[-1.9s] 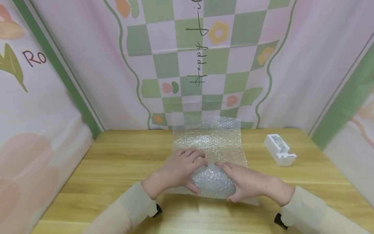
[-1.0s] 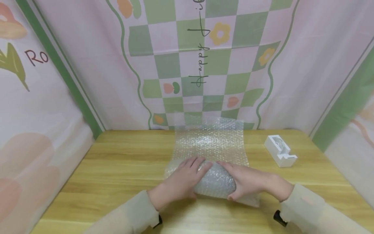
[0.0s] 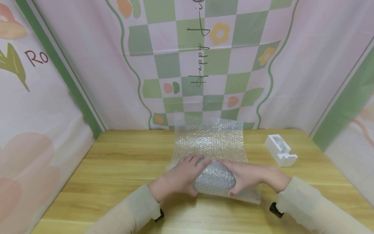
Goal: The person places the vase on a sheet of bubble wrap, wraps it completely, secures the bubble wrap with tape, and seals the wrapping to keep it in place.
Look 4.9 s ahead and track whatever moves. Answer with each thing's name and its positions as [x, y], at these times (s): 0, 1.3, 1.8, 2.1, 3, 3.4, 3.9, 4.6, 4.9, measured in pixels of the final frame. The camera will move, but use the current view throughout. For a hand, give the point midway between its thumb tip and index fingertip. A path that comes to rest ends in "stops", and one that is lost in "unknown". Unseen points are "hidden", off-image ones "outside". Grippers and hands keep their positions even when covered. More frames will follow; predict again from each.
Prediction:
right hand: [229, 177] [229, 159] [228, 177] [229, 175] [228, 179] stops

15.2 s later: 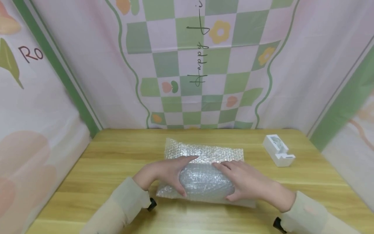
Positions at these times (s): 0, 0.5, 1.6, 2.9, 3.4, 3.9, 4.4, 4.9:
left hand: [200, 174] [203, 184] [203, 176] [204, 179] [203, 180] [203, 178] stops
right hand: [227, 180] [227, 179] [227, 173] [227, 175] [226, 179] [227, 175] [228, 173] [226, 170]

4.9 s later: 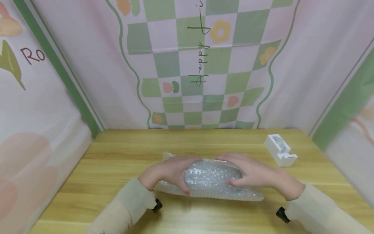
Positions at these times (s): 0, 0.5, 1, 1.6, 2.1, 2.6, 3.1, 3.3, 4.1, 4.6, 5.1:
right hand: [227, 171] [225, 182] [225, 179] [225, 176] [225, 176] stops

